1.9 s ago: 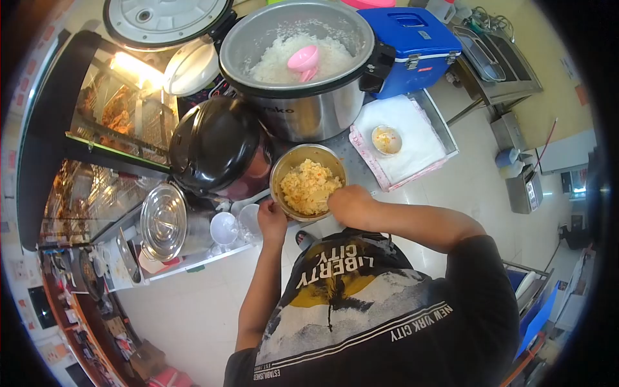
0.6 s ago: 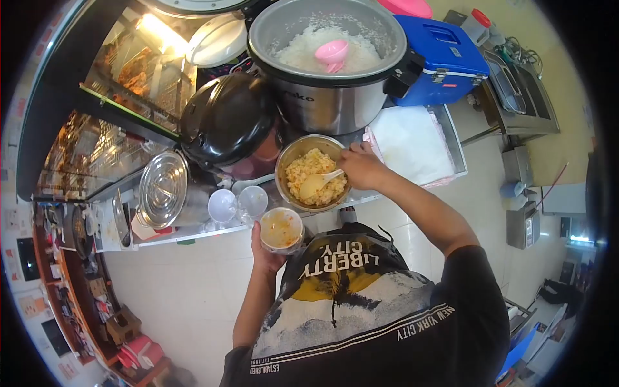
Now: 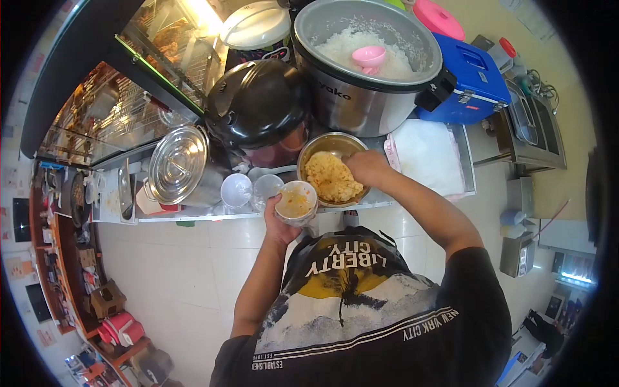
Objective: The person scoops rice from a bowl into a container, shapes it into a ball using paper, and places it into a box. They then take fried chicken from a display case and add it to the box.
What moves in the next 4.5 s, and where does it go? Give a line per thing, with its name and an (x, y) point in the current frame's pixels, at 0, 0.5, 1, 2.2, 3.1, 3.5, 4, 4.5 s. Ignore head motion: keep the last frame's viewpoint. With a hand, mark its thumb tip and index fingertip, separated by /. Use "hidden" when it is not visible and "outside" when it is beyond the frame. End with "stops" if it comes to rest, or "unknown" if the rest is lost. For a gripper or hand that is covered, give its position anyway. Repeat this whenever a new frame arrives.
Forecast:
small clear plastic cup: (296, 202) (308, 208) (290, 204) (298, 207) (305, 192) (322, 171) (321, 174) (326, 180)
cream plastic rice paddle: hidden hidden (358, 168) (340, 158) (353, 171) (348, 175) (363, 159) (340, 177)
left hand: (277, 193)/(302, 186) (288, 199)/(318, 193) (266, 189)/(287, 187) (271, 197)/(302, 190) (287, 174)/(301, 173) (311, 155)/(327, 152) (301, 157)/(330, 155) (303, 158)/(338, 158)
right hand: (352, 165)/(353, 165) (356, 186)/(354, 185) (370, 174)/(369, 173) (364, 160)/(361, 156) (376, 182)/(369, 177) (367, 207)/(354, 185) (391, 179)/(383, 177) (365, 188)/(363, 189)

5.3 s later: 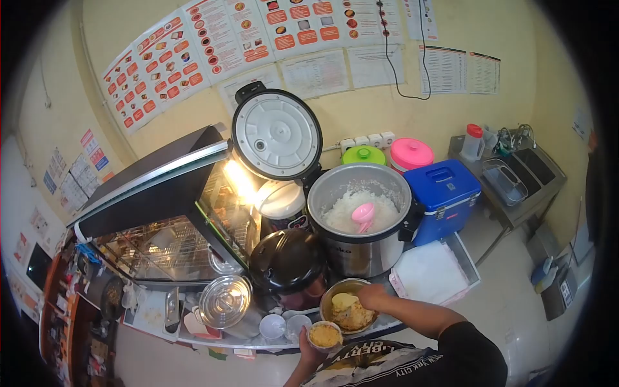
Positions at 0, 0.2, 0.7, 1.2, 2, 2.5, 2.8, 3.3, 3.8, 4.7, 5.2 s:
small clear plastic cup: (325, 337) (326, 335) (324, 336) (338, 307) (341, 312) (340, 314) (336, 316) (334, 314) (318, 309) (440, 285) (427, 272)
cream plastic rice paddle: (344, 302) (343, 313) (355, 315) (345, 307) (348, 307) (343, 306) (343, 299) (343, 313) (357, 287) (350, 307) (350, 307)
molded seasoned rice ball: hidden hidden hidden hidden hidden hidden hidden hidden (318, 308) (439, 286) (433, 280)
left hand: (302, 328)/(327, 323) (303, 326)/(330, 321) (300, 326)/(325, 322) (319, 296)/(338, 292) (315, 300)/(339, 294) (315, 301)/(339, 296) (308, 303)/(334, 298) (309, 304)/(332, 298) (292, 306)/(317, 296) (404, 319)/(401, 326) (402, 321)/(399, 326)
right hand: (365, 300)/(364, 299) (359, 308)/(357, 307) (373, 311)/(373, 312) (372, 329)/(359, 314) (365, 311)/(371, 314) (360, 308)/(366, 310) (358, 309)/(365, 310) (361, 312)/(367, 314) (370, 290)/(376, 295) (452, 274)/(437, 274) (425, 282)/(428, 262)

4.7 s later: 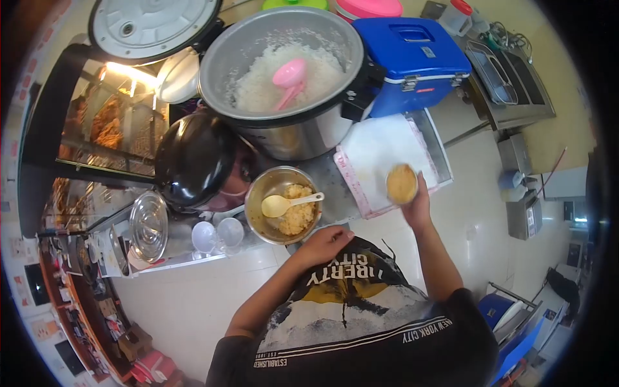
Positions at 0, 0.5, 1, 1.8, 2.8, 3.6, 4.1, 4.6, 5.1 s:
small clear plastic cup: (402, 184) (386, 159) (344, 224) (253, 257) (247, 241) (254, 254) (254, 246) (260, 234) (265, 216)
cream plastic rice paddle: (284, 204) (284, 204) (284, 204) (283, 200) (287, 205) (291, 188) (281, 224) (287, 203) (274, 212)
molded seasoned rice ball: (401, 184) (394, 172) (387, 162) stops
left hand: (351, 234)/(348, 239) (349, 233)/(346, 236) (301, 205)/(335, 202) (234, 260)/(253, 242) (234, 239)/(239, 230) (228, 253)/(251, 239) (229, 245)/(254, 231) (235, 230)/(252, 219) (236, 208)/(264, 195)
right hand: (420, 174)/(400, 168) (383, 172)/(387, 144) (356, 194)/(337, 204) (314, 203)/(311, 197) (312, 201)/(312, 200) (317, 195)/(316, 192) (303, 231)/(305, 230) (315, 205)/(313, 204) (316, 232)/(295, 219)

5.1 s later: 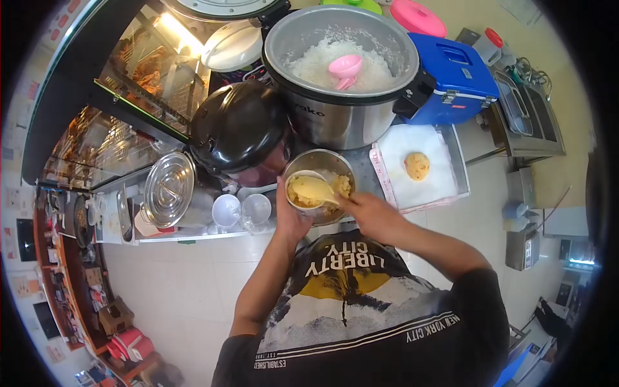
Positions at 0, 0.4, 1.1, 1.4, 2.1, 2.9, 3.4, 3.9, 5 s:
small clear plastic cup: (307, 192) (298, 196) (305, 203) (306, 203) (283, 226) (284, 224) (284, 223) (300, 210) (308, 198)
cream plastic rice paddle: (317, 190) (332, 193) (320, 203) (325, 201) (332, 160) (343, 175) (324, 209) (337, 188) (319, 193)
left hand: (279, 178)/(309, 171) (268, 184)/(306, 178) (282, 178)/(318, 187) (287, 180)/(316, 186) (255, 215)/(286, 211) (256, 218)/(285, 210) (258, 219)/(285, 209) (279, 200)/(291, 196) (278, 187)/(309, 179)
right hand: (357, 214)/(339, 198) (365, 198)/(364, 199) (356, 193)/(356, 190) (351, 186)/(353, 190) (362, 176)/(358, 167) (368, 186)/(368, 186) (343, 212)/(345, 213) (366, 197)/(363, 198) (350, 211)/(344, 208)

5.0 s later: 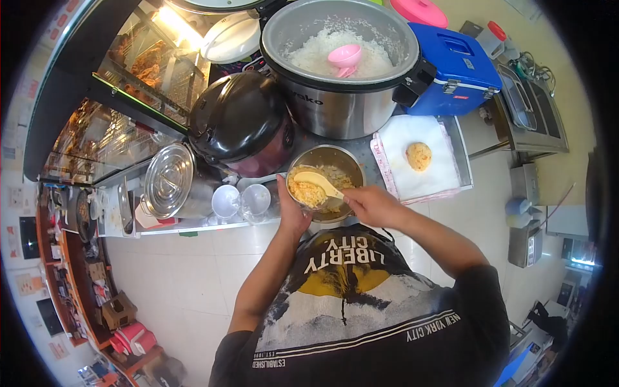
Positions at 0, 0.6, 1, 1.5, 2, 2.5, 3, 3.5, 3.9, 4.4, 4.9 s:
small clear plastic cup: (308, 188) (299, 186) (304, 184) (304, 189) (275, 191) (370, 200) (461, 129) stops
cream plastic rice paddle: (318, 183) (327, 155) (315, 172) (307, 184) (324, 167) (319, 178) stops
molded seasoned rice ball: (419, 156) (419, 156) (419, 156) (419, 156) (419, 156) (419, 156) (419, 156) (419, 156) (430, 172) (414, 178) (421, 169)
white wrapping paper sheet: (419, 156) (419, 156) (419, 156) (419, 156) (419, 156) (419, 156) (419, 156) (420, 152) (431, 164) (415, 170) (418, 161)
molded seasoned rice ball: hidden hidden hidden hidden (276, 189) (371, 199) (460, 129) stops
left hand: (277, 176)/(308, 169) (269, 179)/(290, 167) (271, 170)/(300, 164) (274, 167)/(310, 166) (248, 185)/(275, 173) (350, 175)/(375, 179) (411, 191)/(410, 181) (408, 169)/(405, 167) (415, 201)/(416, 198) (394, 173)/(388, 178) (434, 196)/(431, 175)
right hand: (349, 201)/(343, 197) (351, 177)/(348, 182) (341, 182)/(346, 189) (339, 181)/(347, 182) (344, 178)/(346, 179) (359, 225)/(394, 169) (456, 140)/(475, 119) (444, 180)/(444, 170) (460, 186)/(460, 181) (442, 166)/(443, 168) (419, 146)/(414, 139)

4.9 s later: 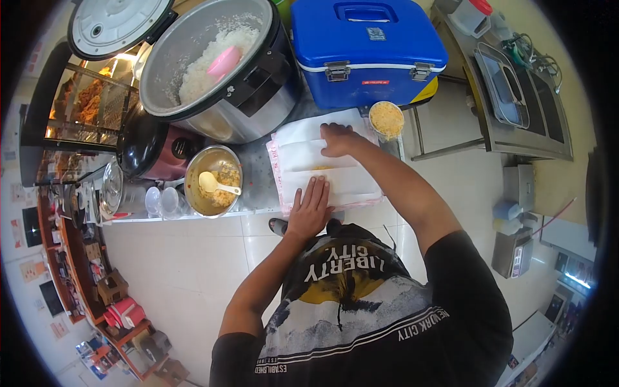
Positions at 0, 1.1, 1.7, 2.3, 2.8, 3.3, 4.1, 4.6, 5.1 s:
small clear plastic cup: (386, 120) (386, 120) (386, 120) (386, 120) (387, 120) (375, 134) (326, 155) (385, 135) (393, 144)
molded seasoned rice ball: (320, 174) (323, 175) (326, 178) (315, 162) (337, 14) (335, 22) stops
white wrapping paper sheet: (322, 164) (323, 175) (326, 178) (315, 162) (337, 14) (335, 22) stops
molded seasoned rice ball: (386, 119) (386, 119) (386, 119) (386, 119) (387, 119) (374, 134) (341, 150) (322, 160) (322, 160)
left hand: (331, 208)/(326, 183) (305, 186)/(305, 182) (318, 196)/(309, 183) (308, 157)/(316, 156) outside/(316, 4) (357, 87)/(337, 64) (303, 206)/(302, 194) (298, 190)/(298, 189) (296, 208)/(298, 204)
right hand: (326, 146)/(324, 138) (346, 179)/(348, 171) (343, 186)/(346, 179) (325, 176)/(322, 163) (397, 99)/(416, 93) (366, 154)/(397, 113) (312, 173)/(312, 143) (372, 144)/(390, 122) (363, 195)/(363, 188)

